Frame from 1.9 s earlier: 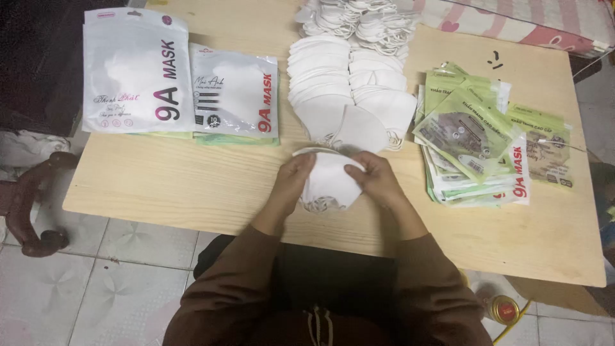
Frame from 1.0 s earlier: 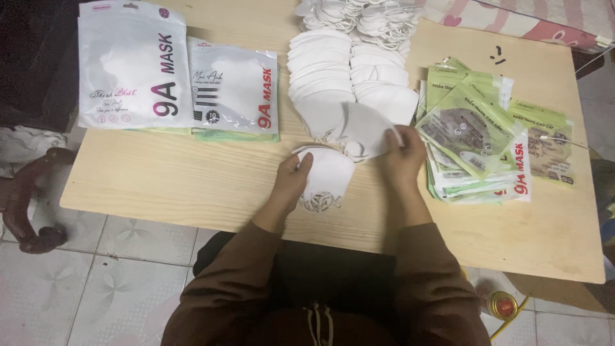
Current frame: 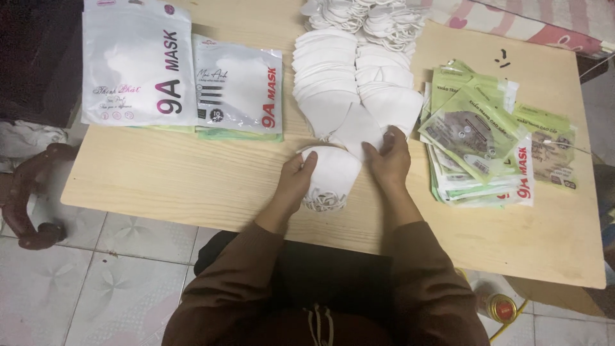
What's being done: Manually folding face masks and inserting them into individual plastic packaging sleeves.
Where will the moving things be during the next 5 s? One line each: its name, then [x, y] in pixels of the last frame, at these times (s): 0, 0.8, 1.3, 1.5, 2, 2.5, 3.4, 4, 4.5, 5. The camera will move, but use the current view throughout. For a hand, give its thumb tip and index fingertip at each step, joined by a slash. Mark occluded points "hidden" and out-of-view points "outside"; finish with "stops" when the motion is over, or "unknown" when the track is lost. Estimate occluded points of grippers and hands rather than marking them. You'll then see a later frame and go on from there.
white folded face mask: [358, 131] [341, 174] hidden hidden hidden hidden hidden hidden hidden hidden
small bunch of white face masks: hidden [386, 110] [386, 110] [382, 107] [371, 142] [374, 141] stops
white folded face mask: hidden hidden hidden hidden hidden [376, 134] [381, 148] hidden hidden hidden
white folded face mask: hidden hidden hidden hidden hidden hidden hidden [381, 130] [375, 136] [381, 144]
right hand: [365, 145]/[392, 129] [353, 158]/[355, 154] [376, 120]/[378, 100] [371, 93]/[386, 76] [371, 143]/[387, 118] [373, 151]/[398, 117] [417, 130]/[412, 131] [375, 143]/[375, 140] [378, 148]/[403, 123] [399, 137]/[404, 133]

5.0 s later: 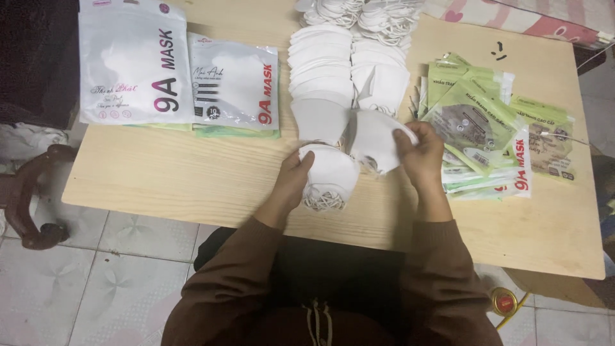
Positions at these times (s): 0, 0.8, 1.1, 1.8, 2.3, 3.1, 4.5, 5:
white folded face mask: hidden [372, 127] [373, 133] [374, 134] [338, 165] hidden hidden hidden
left hand: [312, 151]/[315, 146] [313, 155]/[312, 140] [314, 160]/[322, 143] [313, 160]/[325, 156] [313, 145]/[321, 148] [316, 155]/[321, 149] stops
right hand: [396, 133]/[401, 128] [375, 134]/[379, 129] [375, 143]/[403, 114] [388, 135]/[393, 130] [345, 147]/[349, 147] [381, 144]/[399, 121] [372, 141]/[393, 120] [391, 131]/[394, 125]

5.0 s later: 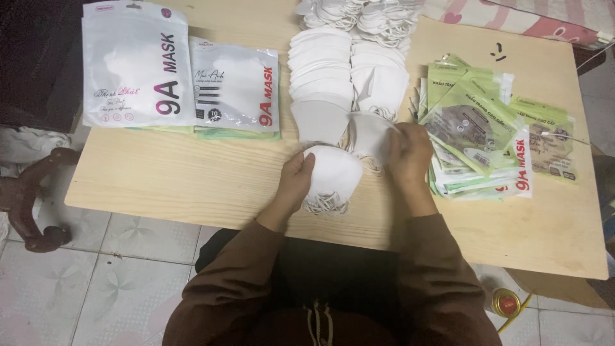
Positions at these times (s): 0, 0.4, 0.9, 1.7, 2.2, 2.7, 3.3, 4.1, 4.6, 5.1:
white folded face mask: [372, 136] [354, 160] hidden hidden hidden hidden hidden hidden hidden hidden
white folded face mask: hidden hidden [375, 125] [371, 135] [343, 165] hidden hidden hidden hidden hidden
white folded face mask: hidden hidden hidden hidden hidden [369, 127] [366, 131] [386, 133] [340, 165] [348, 157]
left hand: [309, 153]/[319, 154] [305, 150]/[316, 151] [310, 151]/[319, 153] [312, 154]/[318, 150] [305, 151]/[314, 149] [310, 154]/[317, 154] [314, 153]/[319, 152] [314, 155]/[320, 151] [312, 146]/[318, 145] [313, 160]/[306, 136]
right hand: [391, 131]/[394, 126] [366, 142]/[371, 139] [361, 145]/[362, 139] [386, 133]/[391, 127] [355, 150]/[358, 150] [369, 136]/[373, 132] [377, 145]/[391, 121] [414, 126]/[420, 119] [353, 155]/[355, 151] [368, 146]/[369, 143]

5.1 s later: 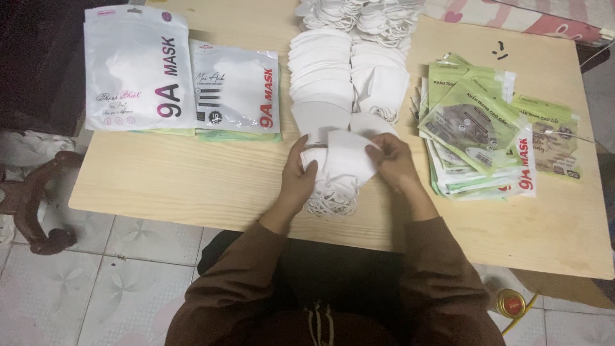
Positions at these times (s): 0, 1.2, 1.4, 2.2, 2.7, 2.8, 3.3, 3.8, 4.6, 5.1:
stack of white face masks: [329, 184] [344, 181] [341, 181] [337, 185] [335, 185] [335, 183] [340, 182] [321, 169] [330, 173] [323, 171]
white folded face mask: [373, 125] [380, 130] [386, 130] [342, 170] [358, 153] [371, 146] [342, 174] hidden hidden hidden
white folded face mask: hidden hidden hidden hidden hidden hidden hidden hidden [376, 124] [365, 159]
left hand: [314, 161]/[306, 137] [326, 159]/[334, 154] [319, 157]/[326, 154] [311, 147]/[324, 151] [311, 153]/[321, 149] [314, 155]/[322, 148] [322, 157]/[325, 153] [284, 145]/[285, 137] [310, 154]/[320, 151] [307, 151]/[318, 151]
right hand: [368, 147]/[370, 143] [400, 132]/[407, 124] [409, 129]/[419, 120] [361, 157]/[365, 153] [385, 139]/[386, 135] [391, 137]/[397, 133] [357, 162]/[359, 156] [333, 181]/[344, 146] [387, 132]/[398, 107] [371, 150]/[373, 141]

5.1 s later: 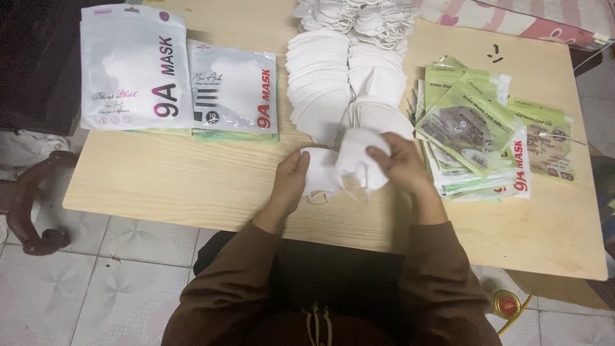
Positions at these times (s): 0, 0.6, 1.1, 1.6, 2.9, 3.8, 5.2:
white folded face mask: hidden [383, 127] [375, 129] [354, 167] hidden hidden hidden
white folded face mask: hidden hidden hidden [381, 122] [374, 128] [360, 156] hidden
white folded face mask: hidden hidden hidden hidden hidden [380, 115] [374, 128]
right hand: [368, 153]/[369, 144] [339, 152]/[343, 144] [377, 141]/[399, 117] [358, 152]/[362, 142] [382, 140]/[400, 119] [378, 137]/[383, 136] [378, 146]/[394, 123]

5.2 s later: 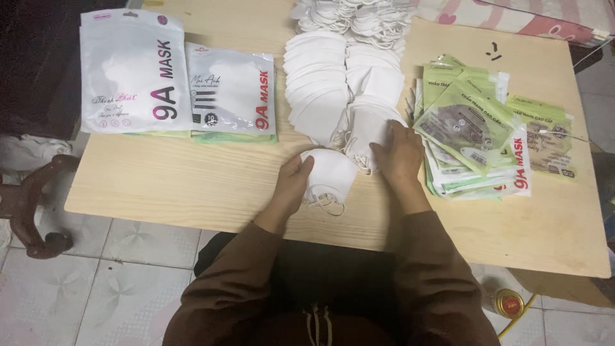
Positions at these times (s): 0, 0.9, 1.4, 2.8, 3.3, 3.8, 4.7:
white folded face mask: [372, 129] [335, 174] [334, 174] [335, 173] hidden hidden hidden
white folded face mask: hidden [375, 128] [375, 128] [375, 128] [375, 128] [369, 132] [333, 172]
right hand: [376, 147]/[392, 124] [340, 172]/[336, 157] [337, 176]/[331, 159] [345, 158]/[348, 156] [374, 137]/[386, 120] [387, 132]/[393, 126] [346, 155]/[350, 152]

